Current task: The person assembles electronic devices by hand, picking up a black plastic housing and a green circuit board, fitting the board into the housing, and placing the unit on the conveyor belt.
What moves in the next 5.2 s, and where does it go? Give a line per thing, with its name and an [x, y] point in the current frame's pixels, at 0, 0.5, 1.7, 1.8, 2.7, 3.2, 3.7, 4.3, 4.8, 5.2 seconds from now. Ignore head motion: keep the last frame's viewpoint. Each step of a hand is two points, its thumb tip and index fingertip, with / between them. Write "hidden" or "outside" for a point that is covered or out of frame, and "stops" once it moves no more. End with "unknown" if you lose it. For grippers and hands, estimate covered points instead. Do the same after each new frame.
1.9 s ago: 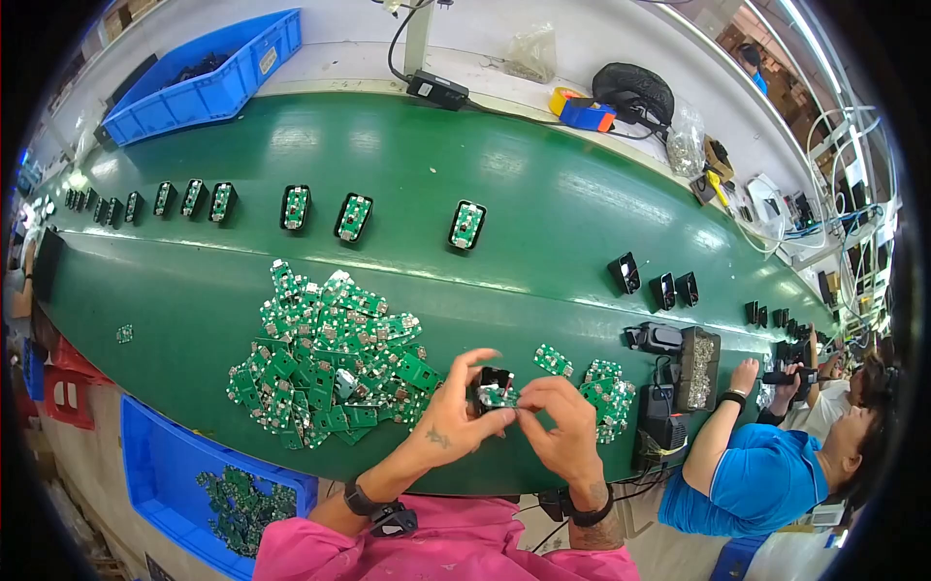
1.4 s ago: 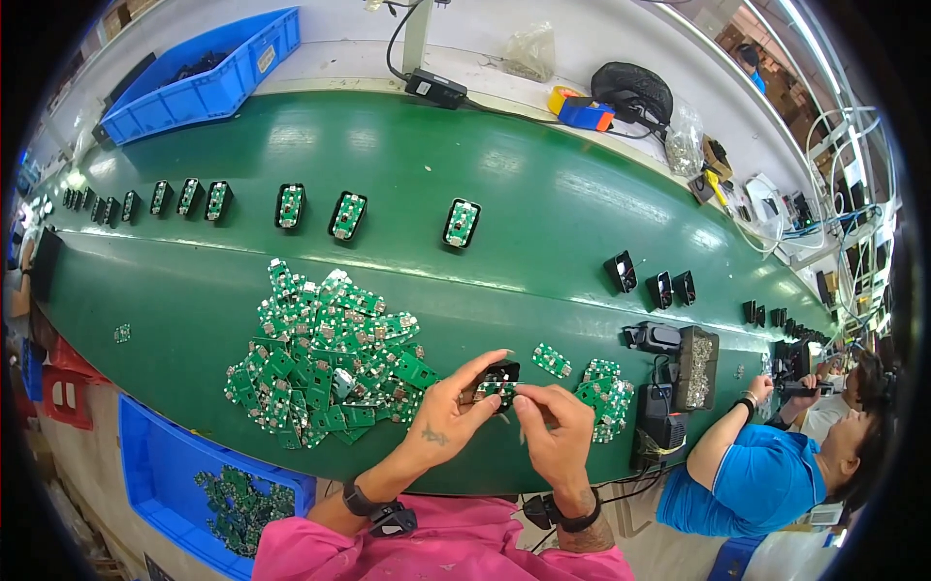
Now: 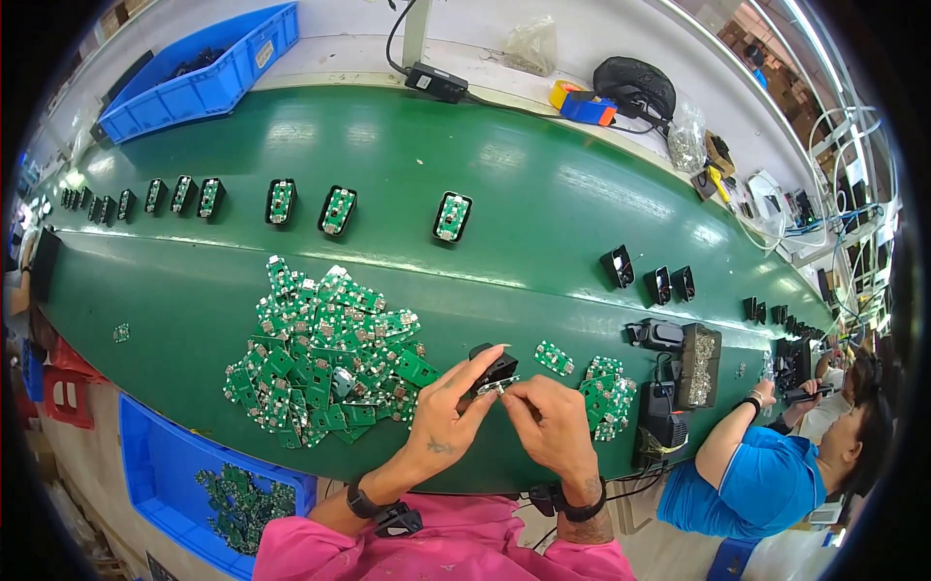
black plastic housing: [493, 366] [481, 360] [473, 383] [472, 381] [472, 374] [482, 376] [483, 379] [488, 405] [458, 364] [484, 359]
green circuit board: [496, 385] [490, 377] [488, 391] [487, 389] [480, 398] [485, 391] [487, 378] [470, 369] [457, 363] [484, 357]
left hand: [493, 395]/[498, 347] [481, 390]/[494, 352] [496, 381]/[490, 328] [494, 379]/[488, 327] [480, 375]/[477, 327] [464, 368]/[468, 318] [472, 359]/[475, 330] [475, 363]/[476, 340] [430, 347]/[437, 345] [440, 357]/[439, 332]
right hand: [508, 397]/[512, 396] [499, 393]/[500, 392] [515, 352]/[511, 349] [512, 355]/[510, 350] [497, 383]/[503, 394] [494, 374]/[500, 384] [491, 367]/[505, 376] [490, 359]/[484, 330] [453, 411]/[461, 337] [468, 401]/[476, 339]

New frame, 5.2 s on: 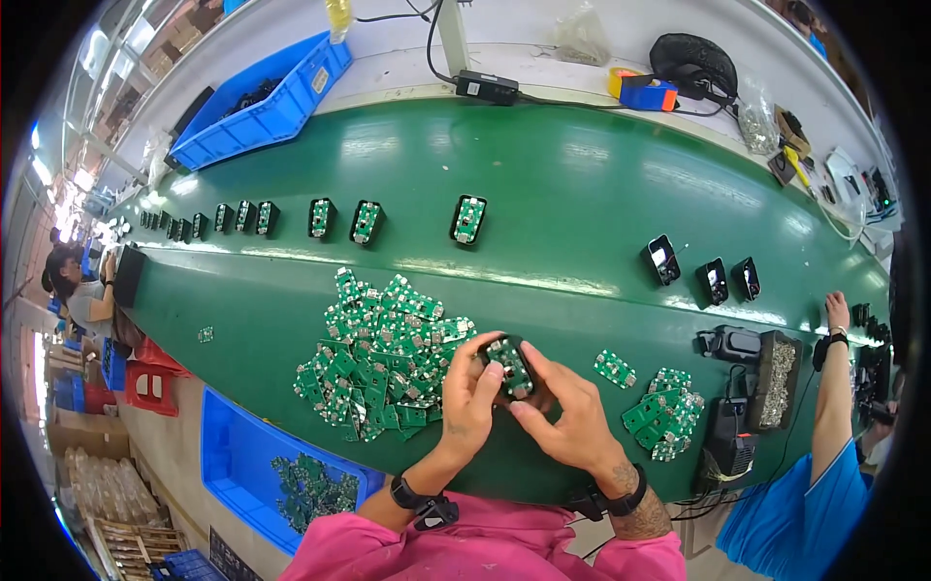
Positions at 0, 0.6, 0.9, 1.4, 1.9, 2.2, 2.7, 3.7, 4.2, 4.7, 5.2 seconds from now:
black plastic housing: [509, 369] [523, 373] [523, 365] [534, 238] [511, 229] stops
green circuit board: [509, 367] [516, 374] [520, 378] [534, 236] [511, 227] stops
black plastic housing: [662, 260] [662, 260] [662, 260] [662, 260] [652, 259] [531, 379] [519, 384] [520, 391] [527, 395] stops
green circuit board: [615, 369] [615, 369] [615, 369] [615, 369] [615, 369] [615, 369] [604, 378] [569, 382] [545, 407] [547, 394] [541, 386]
left hand: [493, 364]/[494, 339] [523, 388]/[511, 362] [514, 380]/[504, 345] [524, 381]/[530, 374] [538, 394]/[538, 369] [533, 389]/[522, 338] [528, 390]/[528, 346] [541, 408]/[534, 372] [544, 410]/[543, 377] [537, 397]/[544, 388] [546, 405]/[538, 354]
right hand: [516, 409]/[526, 346] [534, 394]/[533, 341] [545, 367]/[544, 350] [546, 224]/[559, 246] [645, 280]/[666, 274] [550, 403]/[571, 368] [608, 390]/[619, 357] [573, 389]/[580, 352] [556, 408]/[562, 382] [563, 391]/[570, 367] [553, 385]/[561, 365]

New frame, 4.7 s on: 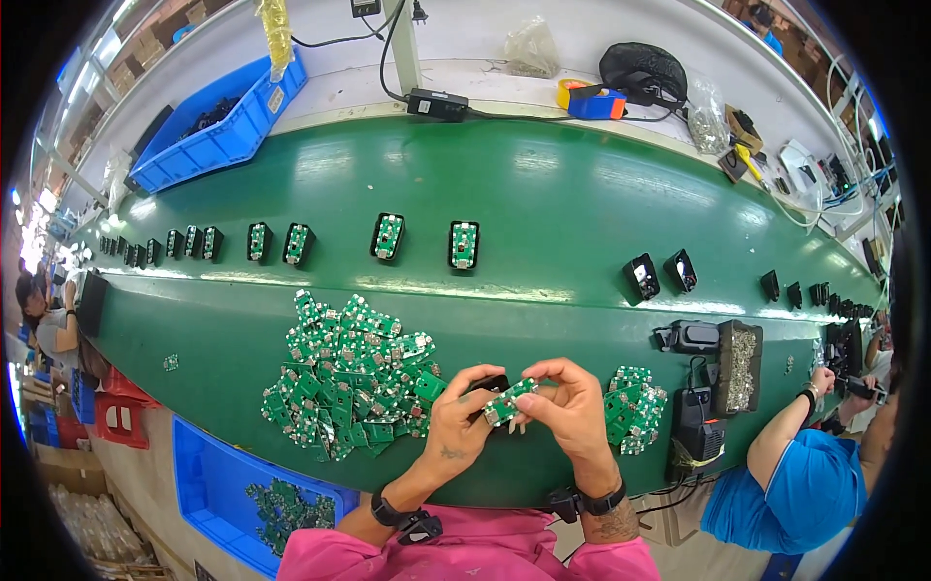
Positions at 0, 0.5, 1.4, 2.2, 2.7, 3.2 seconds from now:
left hand: [500, 406]/[506, 397] [510, 413]/[497, 364] [508, 408]/[509, 367] [506, 405]/[507, 364] [497, 402]/[498, 365] [502, 409]/[516, 373]
right hand: [525, 398]/[529, 375] [515, 393]/[521, 374] [514, 403]/[507, 397] [517, 399]/[507, 391] [514, 405]/[517, 402] [521, 413]/[526, 411]

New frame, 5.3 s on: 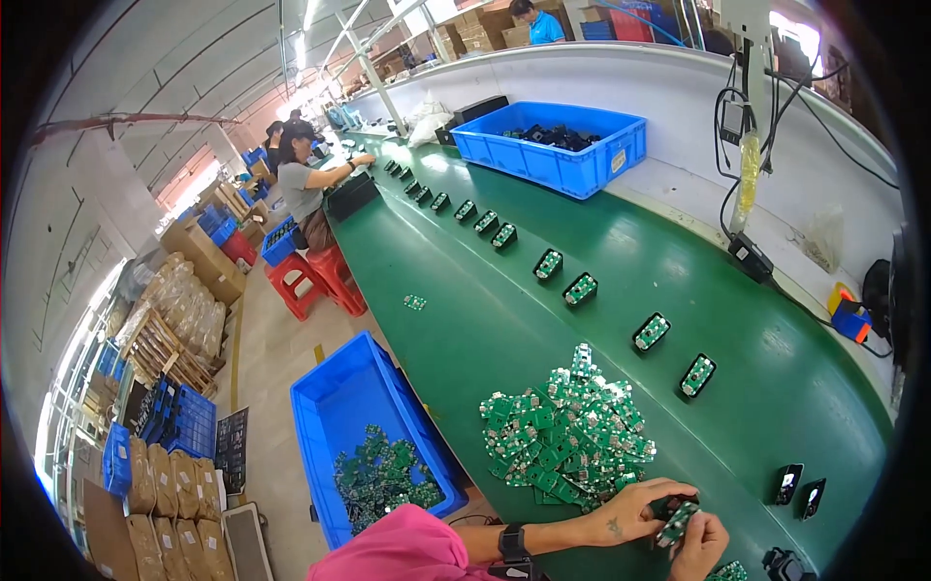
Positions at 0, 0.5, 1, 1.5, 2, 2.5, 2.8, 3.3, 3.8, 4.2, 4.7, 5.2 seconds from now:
black plastic housing: [673, 510] [683, 502] [684, 505] [684, 504] [690, 503] [670, 507] [675, 501] [730, 399] [723, 389] stops
green circuit board: [676, 524] [675, 513] [684, 504] [685, 503] [678, 505] [671, 507] [674, 502] [730, 398] [724, 388] stops
black plastic housing: [787, 484] [787, 484] [787, 484] [787, 484] [787, 484] [787, 484] [787, 484] [787, 484] [784, 475] [696, 527] [697, 524] [694, 516]
left hand: [662, 522]/[693, 488] [650, 510]/[682, 469] [658, 510]/[675, 484] [657, 505]/[673, 484] [652, 514]/[672, 497] [648, 496]/[651, 492] [655, 499]/[662, 474] [651, 508]/[661, 491] [654, 523]/[668, 498] [644, 543]/[678, 502] [646, 537]/[668, 525] [658, 532]/[655, 536]
right hand: [697, 513]/[687, 523] [674, 524]/[672, 540] [670, 517]/[670, 529] [669, 513]/[690, 485] [666, 516]/[688, 489] [618, 541]/[679, 487] [633, 533]/[683, 480] [705, 419]/[746, 379] [770, 494]/[782, 491] [638, 534]/[663, 525] outside outside

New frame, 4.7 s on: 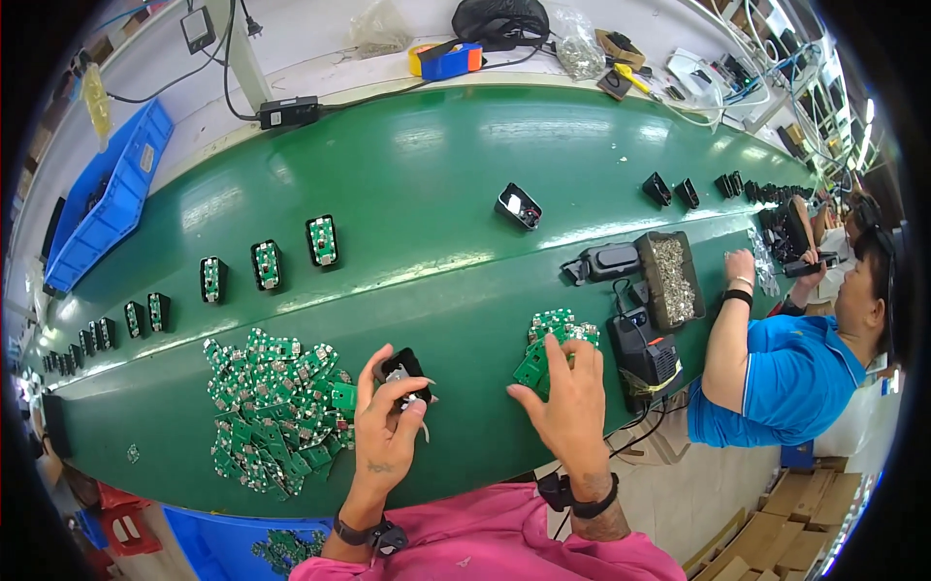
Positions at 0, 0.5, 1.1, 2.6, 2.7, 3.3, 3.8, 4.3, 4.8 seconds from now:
green circuit board: hidden [577, 342] [442, 401] [424, 390] [425, 390] [433, 398] [430, 397] [428, 393] [429, 388]
left hand: [418, 404]/[418, 377] [415, 395]/[424, 395] [427, 412]/[438, 382] [417, 399]/[398, 349] [419, 401]/[401, 350] [428, 408]/[418, 364] [426, 404]/[411, 361] stops
right hand: [523, 381]/[549, 347] [581, 353]/[582, 344] [461, 386]/[459, 380] [436, 404]/[439, 403] [437, 405]/[439, 404] [451, 406]/[455, 411] [447, 401]/[451, 409] [446, 400]/[451, 403] [438, 399]/[444, 397]

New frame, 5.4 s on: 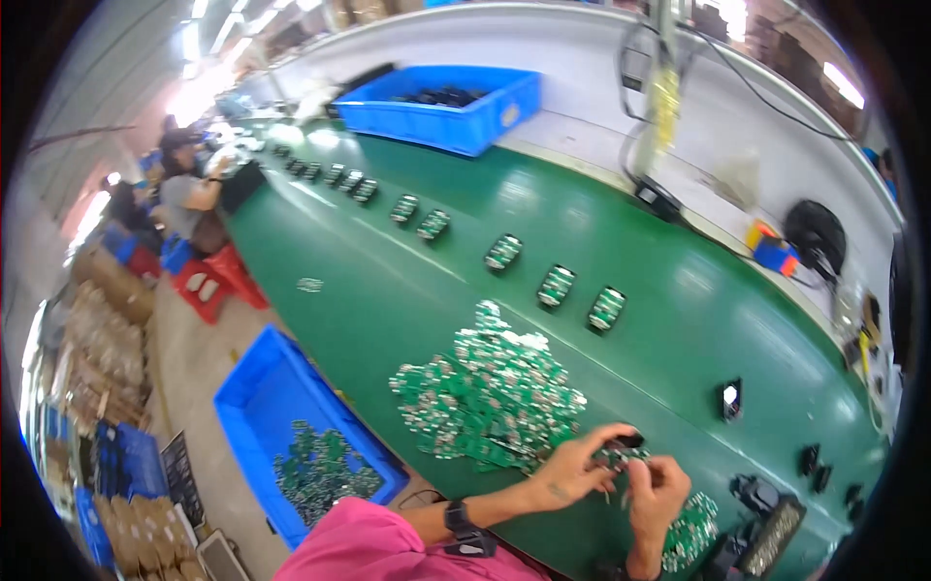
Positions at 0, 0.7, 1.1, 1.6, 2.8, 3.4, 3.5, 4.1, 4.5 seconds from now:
black plastic housing: [624, 443] [639, 439] [636, 441] [621, 450] [614, 446] [634, 450] [632, 456] [653, 344] [645, 331]
green circuit board: [621, 458] [635, 455] [633, 447] [622, 446] [613, 444] [636, 393] [639, 385] [654, 343] [646, 330]
left hand: [611, 470]/[626, 429] [628, 456]/[652, 430] [601, 454]/[632, 423] [610, 448]/[618, 428] [605, 433]/[616, 434] [613, 459]/[633, 440] [614, 464]/[635, 449] [625, 461]/[635, 445] [619, 469]/[626, 463]
right hand: [633, 463]/[635, 469] [640, 458]/[636, 462] [631, 454]/[631, 469] [623, 454]/[637, 435] [619, 460]/[628, 428] [627, 462]/[651, 428] [627, 465]/[652, 434] [660, 340]/[659, 359] [683, 360]/[708, 353]

